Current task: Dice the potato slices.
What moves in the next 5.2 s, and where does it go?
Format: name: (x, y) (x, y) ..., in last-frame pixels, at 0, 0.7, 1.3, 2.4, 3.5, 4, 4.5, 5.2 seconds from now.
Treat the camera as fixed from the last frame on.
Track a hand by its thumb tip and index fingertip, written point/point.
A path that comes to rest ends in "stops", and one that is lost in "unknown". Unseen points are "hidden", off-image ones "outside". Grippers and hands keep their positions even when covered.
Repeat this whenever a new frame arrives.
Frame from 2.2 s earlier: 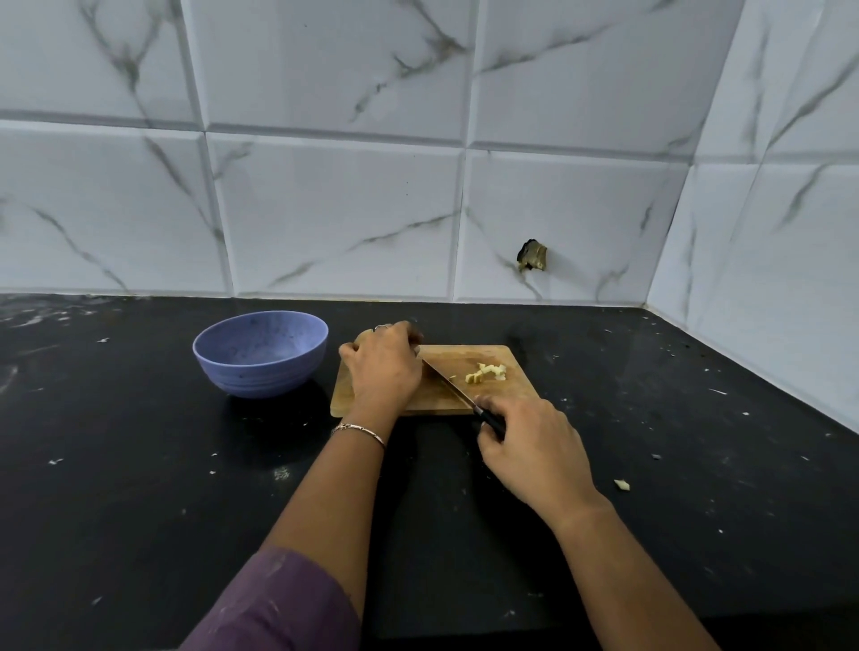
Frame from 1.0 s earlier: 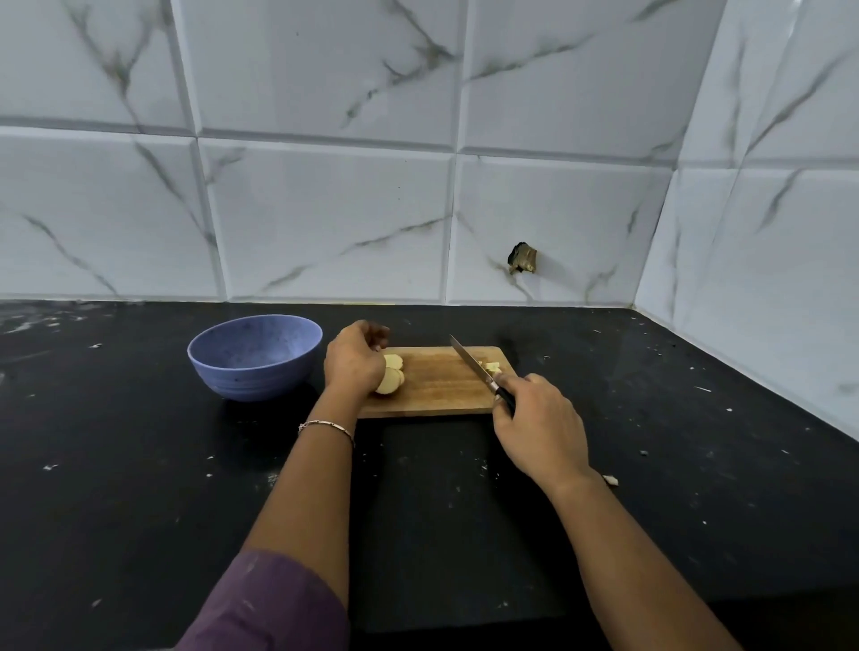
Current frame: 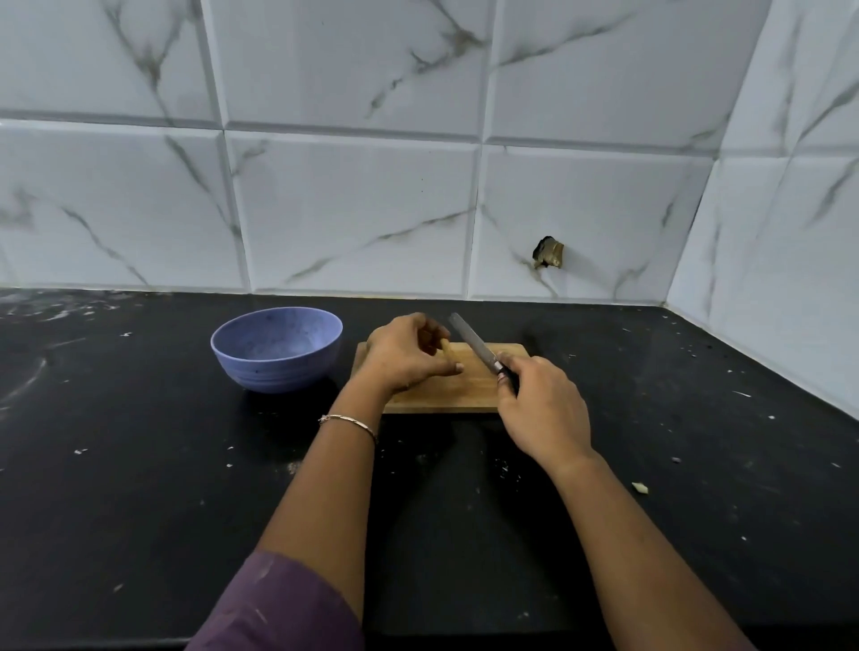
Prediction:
black-handled knife: (485, 353) (491, 351) (492, 356) (502, 377) (504, 373) (504, 366) (499, 366) (495, 361)
thick potato slice: (447, 354) (472, 378) (472, 378) (473, 377) (473, 379) (473, 376) (471, 376) (481, 367)
left hand: (463, 369)/(447, 341) (444, 372)/(431, 343) (417, 374)/(416, 350) (483, 379)/(476, 357) (481, 387)/(476, 363) (474, 390)/(483, 359) (479, 393)/(479, 358) (489, 377)/(476, 355)
right hand: (504, 367)/(498, 348) (504, 374)/(502, 345) (506, 377)/(506, 350) (514, 404)/(510, 359) (516, 402)/(512, 355) (514, 397)/(514, 348) (509, 398)/(512, 349) (501, 396)/(504, 341)

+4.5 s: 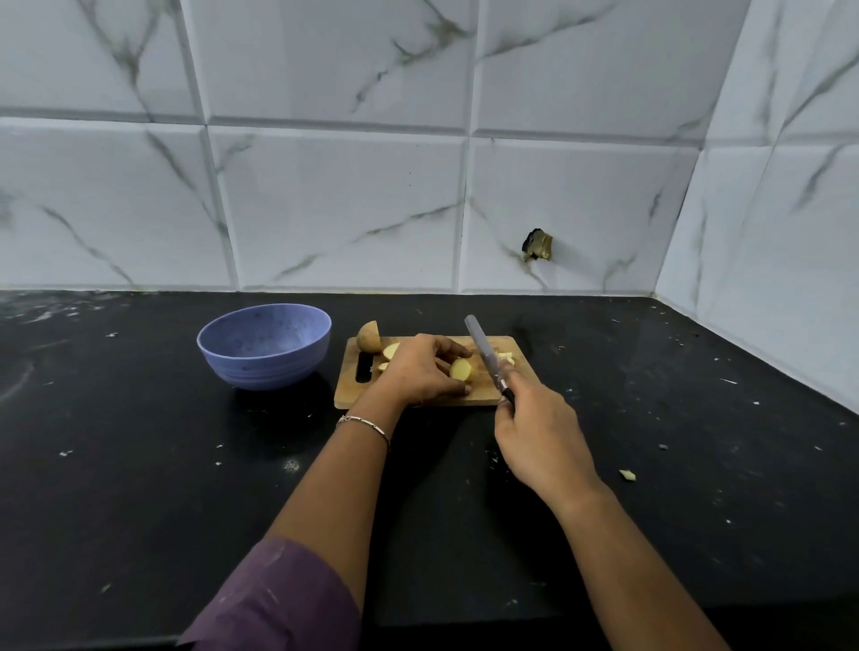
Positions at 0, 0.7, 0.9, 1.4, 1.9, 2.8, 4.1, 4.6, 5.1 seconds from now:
black-handled knife: (489, 358) (484, 354) (480, 356) (473, 350) (473, 348) (467, 348) (471, 357) (469, 359) (465, 361)
left hand: (469, 386)/(469, 351) (479, 370)/(466, 348) (478, 369)/(466, 350) (477, 368)/(467, 349) (478, 368)/(466, 350) (467, 372)/(461, 354) (469, 377)/(460, 356) (465, 374)/(460, 354) (462, 372)/(457, 352)
right hand: (498, 390)/(501, 341) (491, 388)/(492, 333) (490, 391)/(486, 338) (484, 389)/(482, 337) (483, 390)/(481, 338) (480, 392)/(475, 341) (485, 400)/(479, 349) stops

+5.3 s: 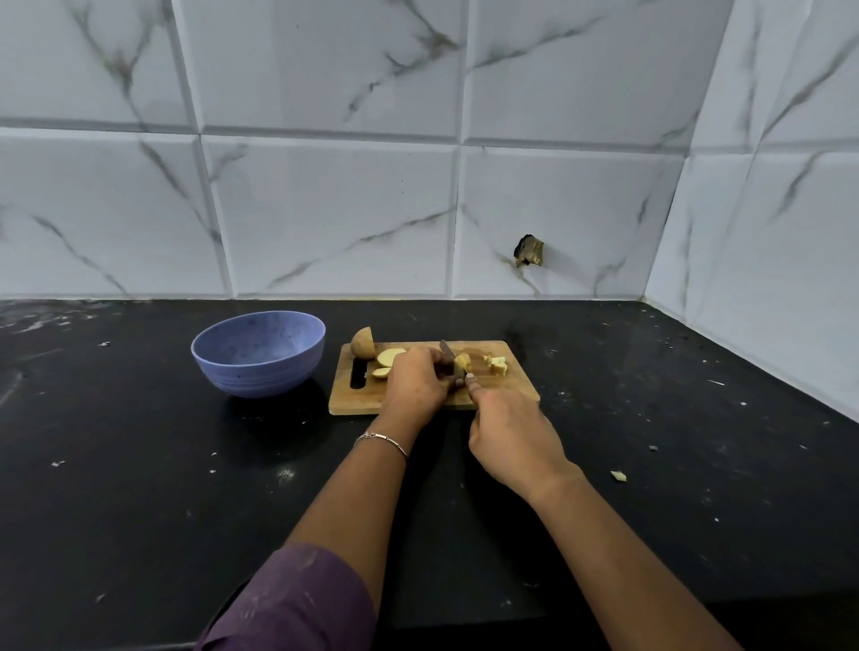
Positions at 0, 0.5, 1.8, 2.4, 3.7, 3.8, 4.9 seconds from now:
black-handled knife: (458, 368) (467, 387) (489, 379) (475, 381) (474, 373) (471, 375) (454, 370)
left hand: (454, 376)/(449, 356) (457, 376)/(454, 353) (476, 376)/(463, 359) (463, 374)/(448, 363) (454, 370)/(445, 361) stops
right hand: (474, 407)/(464, 362) (481, 405)/(463, 371) (500, 401)/(493, 374) (488, 401)/(480, 366) (486, 398)/(479, 356) (483, 401)/(475, 366) (475, 401)/(461, 370)

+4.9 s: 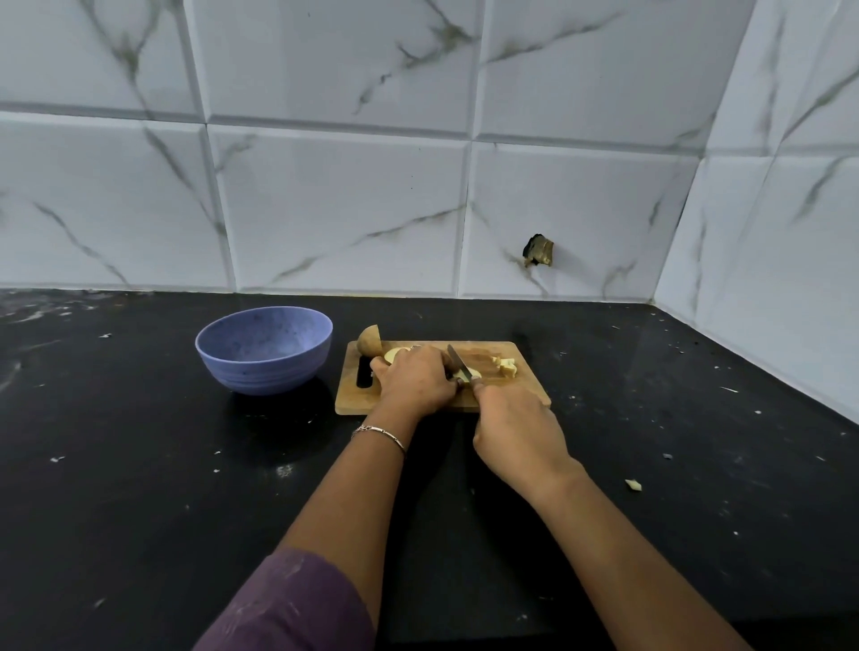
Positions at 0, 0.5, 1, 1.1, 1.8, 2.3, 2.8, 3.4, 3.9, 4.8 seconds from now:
black-handled knife: (464, 372) (472, 375) (464, 376) (461, 376) (481, 360) (492, 350) (495, 355) (496, 363) (490, 378) (484, 371)
thick potato slice: (464, 376) (459, 378) (467, 376) (467, 375) (468, 377) (468, 375) (445, 367) (460, 370) (472, 373) (471, 372)
left hand: (460, 372)/(453, 370) (453, 371)/(449, 369) (452, 371)/(445, 372) (453, 370)/(444, 372) (455, 364)/(452, 349) (475, 369)/(467, 348) (456, 368)/(448, 343) (474, 365)/(469, 362) (467, 362)/(461, 364) (467, 364)/(462, 362)
right hand: (486, 404)/(471, 371) (487, 405)/(479, 358) (481, 412)/(469, 366) (481, 410)/(467, 365) (497, 380)/(481, 351) (507, 369)/(494, 344) (511, 375)/(499, 345) (507, 381)/(500, 346) (498, 406)/(491, 362) (502, 394)/(489, 354)

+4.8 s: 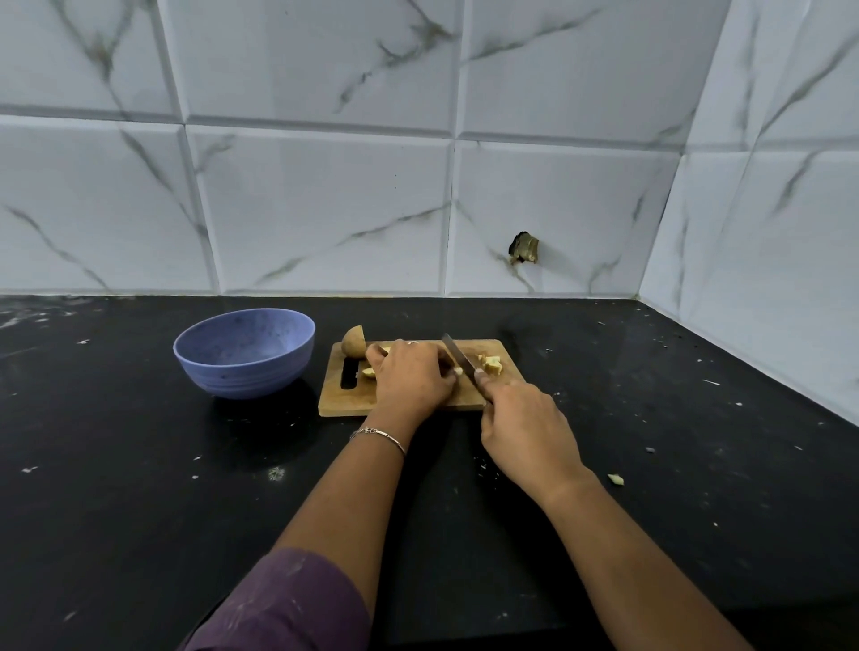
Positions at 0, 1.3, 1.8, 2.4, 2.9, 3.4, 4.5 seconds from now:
thick potato slice: (456, 370) (451, 374) (441, 371) (429, 369) (425, 369) (426, 368) hidden
left hand: (452, 363)/(447, 361) (445, 363)/(438, 365) (443, 363)/(445, 362) (415, 344)/(428, 343) (425, 371)/(427, 340) (426, 367)/(421, 344) (440, 364)/(426, 358)
right hand: (486, 392)/(473, 353) (480, 396)/(467, 353) (475, 399)/(458, 365) (488, 392)/(474, 358) (486, 400)/(474, 372) (492, 385)/(481, 357) (491, 382)/(485, 349)

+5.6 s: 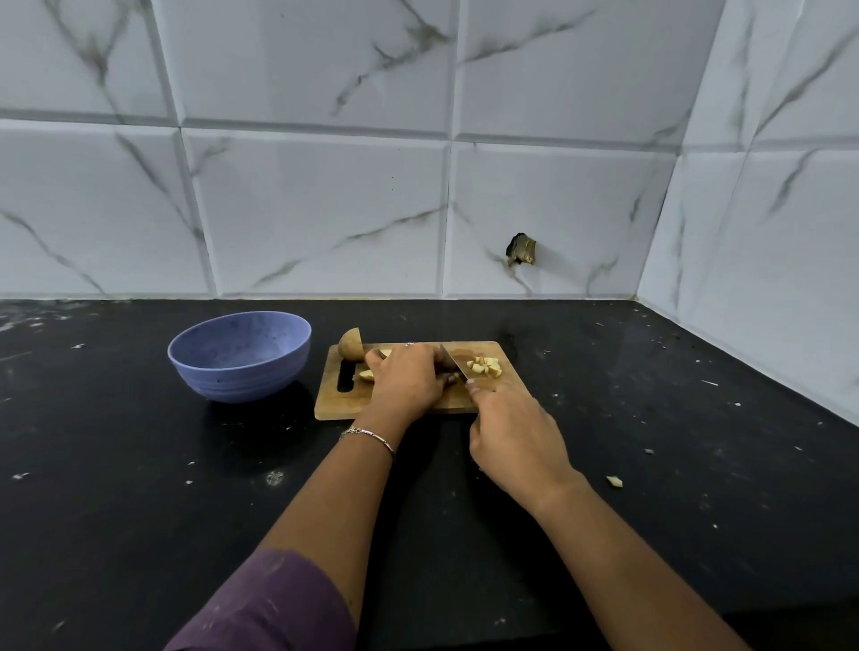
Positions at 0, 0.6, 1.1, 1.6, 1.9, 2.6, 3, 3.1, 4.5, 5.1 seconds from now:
black-handled knife: (462, 373) (468, 375) (458, 373) (462, 375) (457, 375) (454, 376) (448, 374) (447, 374) (443, 376) (464, 372)
left hand: (451, 365)/(451, 360) (439, 367)/(436, 367) (441, 366)/(437, 365) (442, 366)/(436, 366) (443, 367)/(436, 366) (436, 367)/(434, 367) (437, 368)/(430, 366) (438, 368)/(431, 365) (430, 368)/(430, 368) (410, 356)/(424, 346)
right hand: (468, 407)/(461, 374) (481, 401)/(470, 361) (472, 413)/(463, 386) (471, 402)/(464, 361) (470, 404)/(460, 372) (467, 403)/(459, 365) (464, 407)/(453, 379) (464, 408)/(453, 384) (458, 409)/(446, 376) (479, 391)/(472, 361)

